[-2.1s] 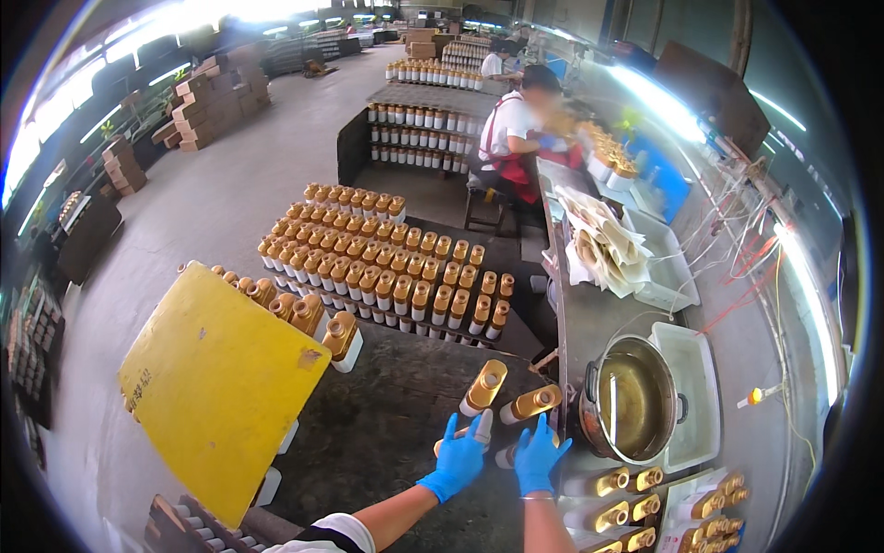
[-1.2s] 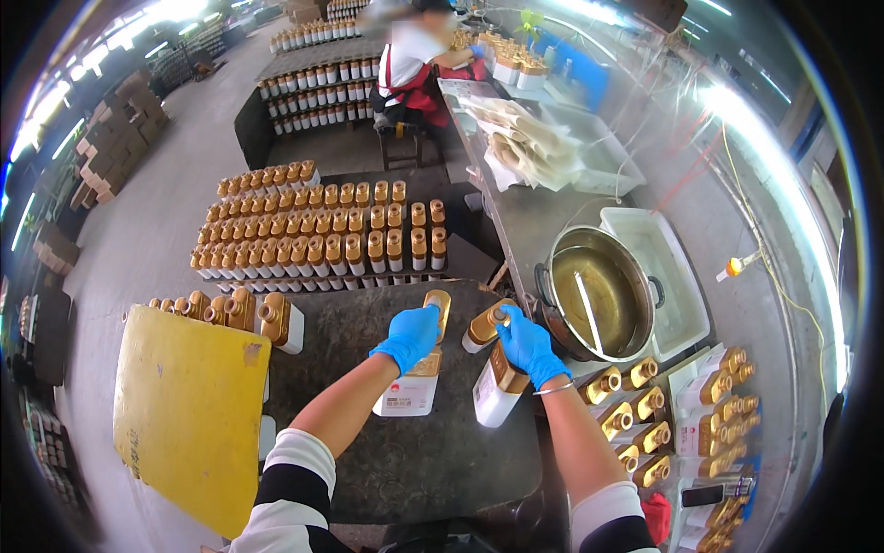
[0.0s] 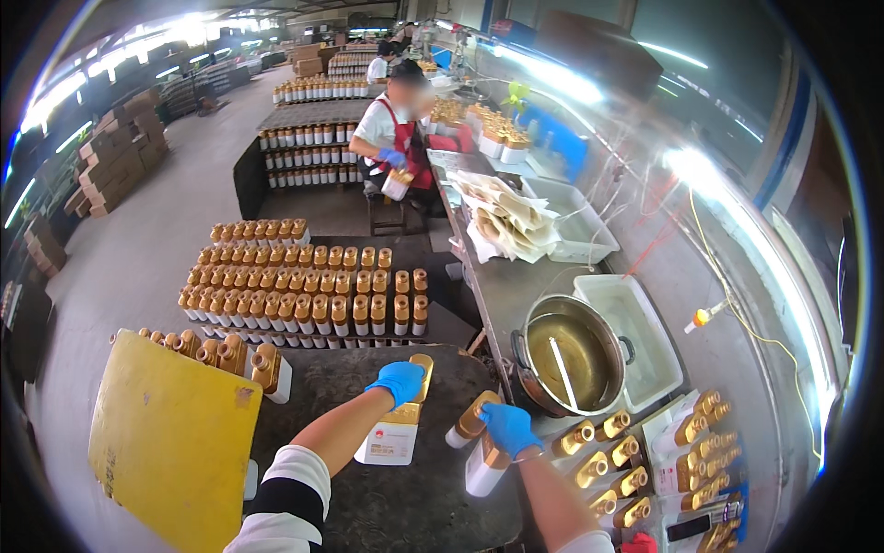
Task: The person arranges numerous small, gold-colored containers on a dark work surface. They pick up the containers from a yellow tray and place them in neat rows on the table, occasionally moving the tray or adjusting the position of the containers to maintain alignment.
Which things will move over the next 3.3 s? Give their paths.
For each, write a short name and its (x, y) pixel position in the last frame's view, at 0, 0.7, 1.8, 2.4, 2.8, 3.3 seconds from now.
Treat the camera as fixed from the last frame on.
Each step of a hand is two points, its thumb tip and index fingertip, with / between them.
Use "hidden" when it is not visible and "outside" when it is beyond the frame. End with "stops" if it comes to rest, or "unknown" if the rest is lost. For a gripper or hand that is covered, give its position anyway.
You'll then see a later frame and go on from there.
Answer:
gold and white bottle: (418, 376) (461, 483) hidden hidden hidden hidden
gold and white bottle: (391, 433) (370, 492) hidden hidden hidden hidden
gold and white bottle: (472, 419) outside hidden hidden hidden hidden
gold and white bottle: (488, 463) outside hidden hidden hidden hidden
left hand: (420, 375)/(416, 379) (438, 475)/(438, 469) unknown
right hand: (480, 413)/(484, 414) outside unknown

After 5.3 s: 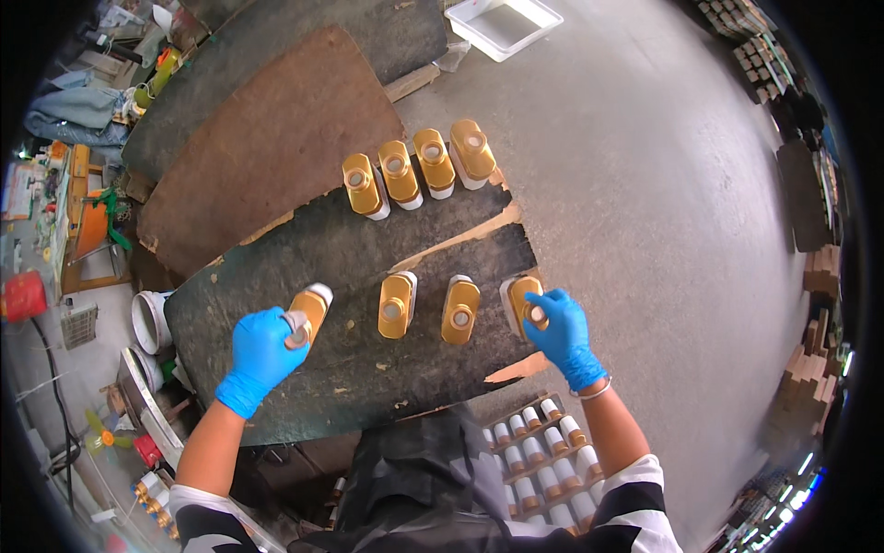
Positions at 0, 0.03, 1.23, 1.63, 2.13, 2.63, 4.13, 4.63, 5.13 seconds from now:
gold and white bottle: (396, 304) (396, 304) (396, 304) (397, 301) (398, 297) (413, 235) (423, 236) stops
gold and white bottle: (307, 315) (309, 305) (465, 212) (466, 219) (458, 225) (459, 224) (470, 218) stops
gold and white bottle: (460, 310) (460, 310) (460, 310) (460, 310) (460, 310) (460, 310) (393, 289) (396, 244) (406, 245)
gold and white bottle: (525, 307) (524, 298) (499, 212) (497, 204) (506, 204) stops
left hand: (309, 333)/(300, 324) (310, 325)/(302, 314) (482, 225)/(465, 204) (415, 291)/(393, 259) (408, 307)/(395, 297) (428, 241)/(416, 228) (343, 470)/(337, 459) (372, 529)/(370, 525) (358, 517)/(358, 510)
right hand: (529, 321)/(530, 298) (530, 313)/(530, 289) (500, 219)/(501, 194) (485, 212)/(489, 185) (464, 226)/(471, 215) (462, 227)/(470, 213) (404, 293)/(401, 268) (398, 244)/(400, 224) (455, 293)/(456, 280)

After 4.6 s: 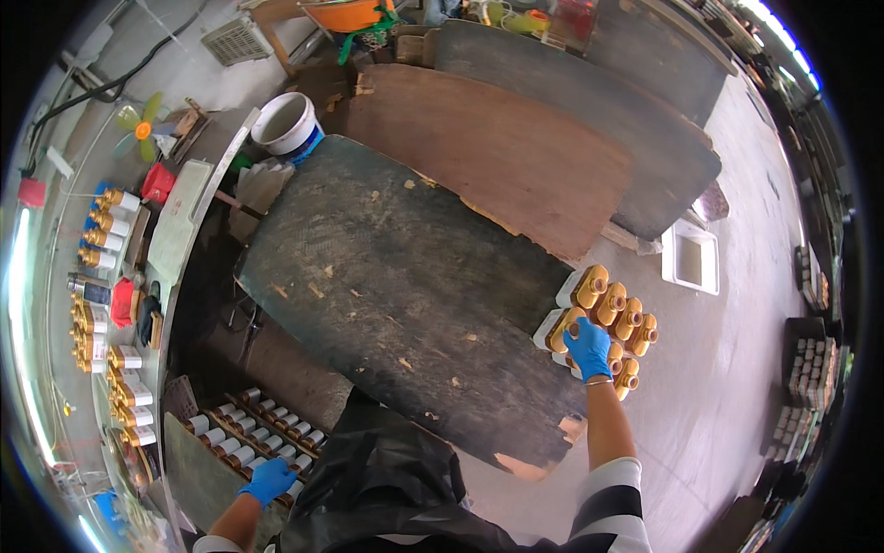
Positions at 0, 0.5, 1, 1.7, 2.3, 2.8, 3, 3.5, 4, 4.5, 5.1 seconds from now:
gold and white bottle: hidden hidden (130, 397) (130, 397) (140, 392) (138, 392) (143, 390) (143, 392) (141, 390) (141, 395) (162, 409)
gold and white bottle: hidden hidden (134, 416) (134, 416) (134, 416) (134, 416) (134, 416) (134, 416) (135, 416) (133, 416) (151, 426)
gold and white bottle: hidden hidden (123, 357) (123, 357) (123, 357) (127, 353) (133, 352) (122, 359) (127, 362) (129, 365) (142, 377)
left hand: (293, 472)/(289, 465) (292, 453)/(293, 445) (219, 405)/(221, 402) (162, 421)/(164, 421) (129, 393)/(132, 397) (130, 388)/(130, 388) (131, 385)/(132, 386) (128, 382)/(129, 381) (134, 394)/(137, 393) (135, 399)/(137, 398) (158, 412)/(156, 415)
right hand: (565, 333)/(578, 325) (553, 391)/(560, 384) (327, 328)/(331, 324) (250, 280)/(253, 275) (126, 320)/(125, 318) (120, 344)/(117, 344) (124, 342)/(121, 347) (118, 347)/(112, 365) (122, 356)/(120, 364) (124, 360)/(121, 368) (132, 373)/(129, 374)

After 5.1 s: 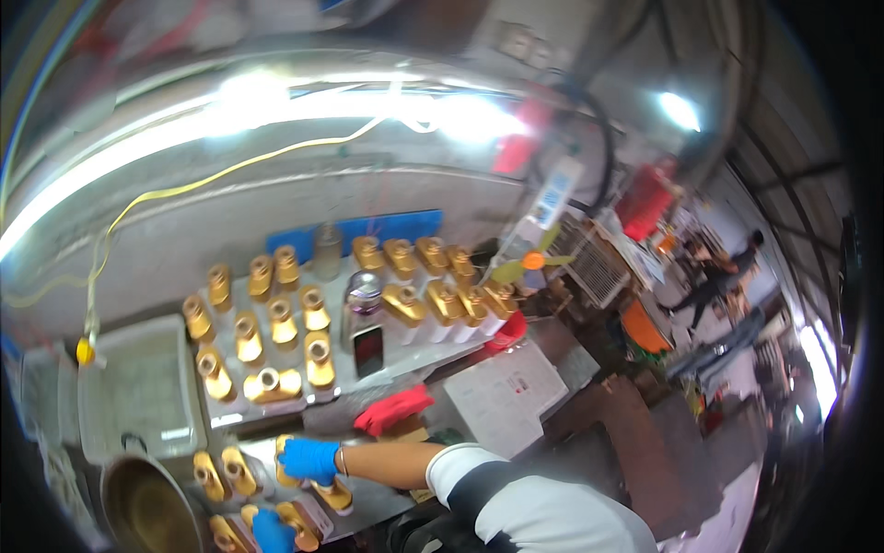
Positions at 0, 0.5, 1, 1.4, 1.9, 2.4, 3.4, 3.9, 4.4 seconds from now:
gold and white bottle: (303, 524) (362, 520) (441, 503) (552, 526) outside outside outside outside outside
gold and white bottle: (258, 524) (325, 514) (426, 483) (575, 495) (628, 531) outside outside outside outside
gold and white bottle: (331, 494) (376, 495) (498, 516) (595, 549) outside outside outside stops
gold and white bottle: (287, 460) (347, 451) (506, 466) (621, 514) outside outside outside stops
left hand: (294, 524)/(284, 522) (293, 514)/(282, 498) (427, 513)/(425, 498) (549, 518)/(551, 507) (606, 547)/(610, 542) outside outside outside outside
right hand: (322, 480)/(308, 473) (375, 480)/(359, 467) (505, 493)/(506, 477) (608, 541)/(612, 525) outside outside outside outside outside

